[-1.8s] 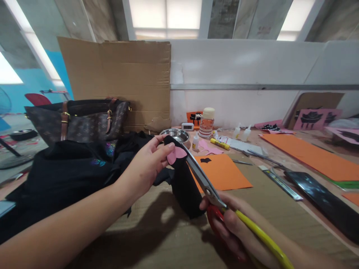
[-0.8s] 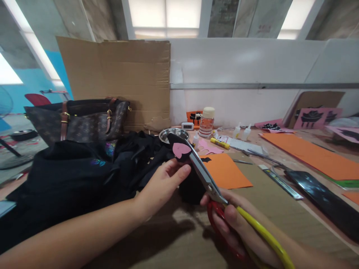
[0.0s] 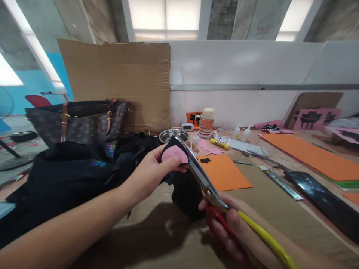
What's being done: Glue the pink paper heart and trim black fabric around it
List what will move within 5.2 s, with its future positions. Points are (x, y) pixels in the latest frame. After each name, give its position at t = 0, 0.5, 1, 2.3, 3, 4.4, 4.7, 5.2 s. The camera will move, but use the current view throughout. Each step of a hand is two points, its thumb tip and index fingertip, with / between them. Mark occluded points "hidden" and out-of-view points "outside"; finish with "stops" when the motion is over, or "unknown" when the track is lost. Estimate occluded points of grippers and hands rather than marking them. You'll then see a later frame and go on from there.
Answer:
yellow and red handled scissors: (211, 194) (212, 195) (212, 195) (212, 195) hidden (232, 154) (224, 161) (213, 172)
pink paper heart on black fabric: (174, 154) (173, 153) (175, 155) (175, 162) (178, 178) (207, 159) (195, 148) (186, 139)
left hand: (184, 156)/(186, 154) (183, 154)/(184, 153) (186, 158)/(184, 156) (182, 168)/(185, 167) (179, 190)/(186, 189) (213, 162)/(207, 170) (201, 149)/(200, 150) (191, 138)/(189, 143)

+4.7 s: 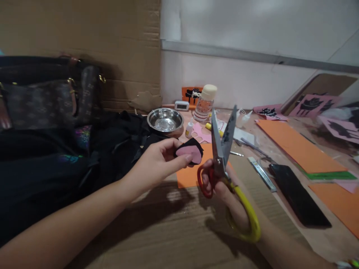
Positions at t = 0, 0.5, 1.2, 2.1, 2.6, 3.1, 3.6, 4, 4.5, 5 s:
yellow and red handled scissors: (221, 170) (207, 184) (206, 184) (231, 171) (234, 171) (211, 183) (204, 185) stops
pink paper heart on black fabric: (190, 153) (180, 143) (178, 148) (194, 172) (196, 173) (177, 148) stops
left hand: (196, 158)/(194, 154) (186, 144)/(183, 148) (186, 152)/(180, 154) (206, 182)/(201, 182) (209, 185)/(203, 183) (191, 153)/(189, 157) (191, 153)/(190, 151) (189, 153)/(186, 154) (187, 153)/(185, 158) (188, 153)/(185, 158)
right hand: (211, 179)/(203, 167) (201, 200)/(190, 184) (203, 204)/(191, 182) (204, 179)/(210, 169) (205, 177)/(214, 166) (203, 200)/(196, 183) (196, 206)/(191, 188) (194, 202)/(192, 190) stops

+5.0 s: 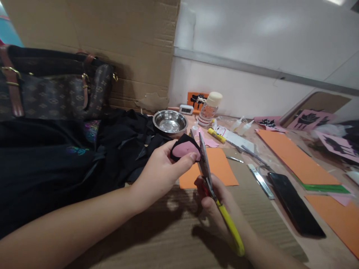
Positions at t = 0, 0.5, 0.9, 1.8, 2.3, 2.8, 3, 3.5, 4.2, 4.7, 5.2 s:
left hand: (198, 154)/(194, 158) (197, 153)/(195, 156) (198, 154)/(196, 155) (198, 156)/(197, 155) (197, 156)/(198, 154) (205, 155)/(199, 154) (203, 153)/(197, 156) (199, 156)/(195, 152) (199, 158)/(191, 159) (198, 157)/(194, 156) (201, 154)/(197, 154)
right hand: (201, 200)/(196, 190) (200, 201)/(196, 191) (203, 204)/(195, 190) (205, 203)/(195, 188) (204, 201)/(194, 188) (206, 202)/(196, 188) (205, 204)/(195, 190) (205, 207)/(195, 193) (206, 207)/(194, 189) stops

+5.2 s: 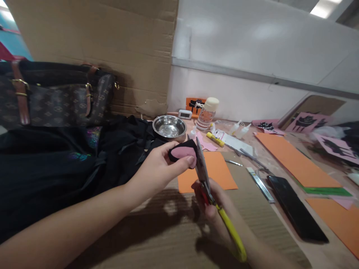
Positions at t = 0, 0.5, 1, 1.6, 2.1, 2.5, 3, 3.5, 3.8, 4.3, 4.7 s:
left hand: (197, 158)/(193, 158) (197, 161)/(193, 162) (197, 162)/(193, 163) (199, 160)/(198, 156) (198, 157)/(192, 157) (198, 160)/(193, 162) (197, 161)/(195, 160) (198, 162)/(195, 164) (198, 163)/(194, 166) (197, 162)/(194, 164) (198, 158)/(193, 162)

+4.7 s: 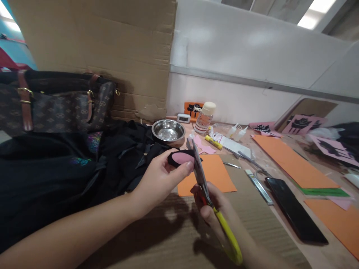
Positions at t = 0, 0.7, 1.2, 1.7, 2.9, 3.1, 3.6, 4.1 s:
left hand: (195, 161)/(191, 164) (195, 160)/(192, 159) (195, 162)/(192, 161) (194, 160)/(192, 159) (189, 159)/(189, 160) (190, 158)/(190, 159) stops

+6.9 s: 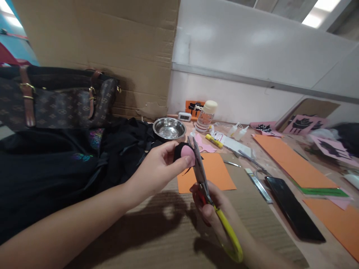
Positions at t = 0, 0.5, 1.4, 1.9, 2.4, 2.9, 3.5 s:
left hand: (196, 158)/(193, 160) (195, 151)/(192, 156) (198, 155)/(186, 163) (197, 154)/(185, 162) (197, 155)/(189, 159) (196, 156)/(183, 163) (196, 161)/(184, 164)

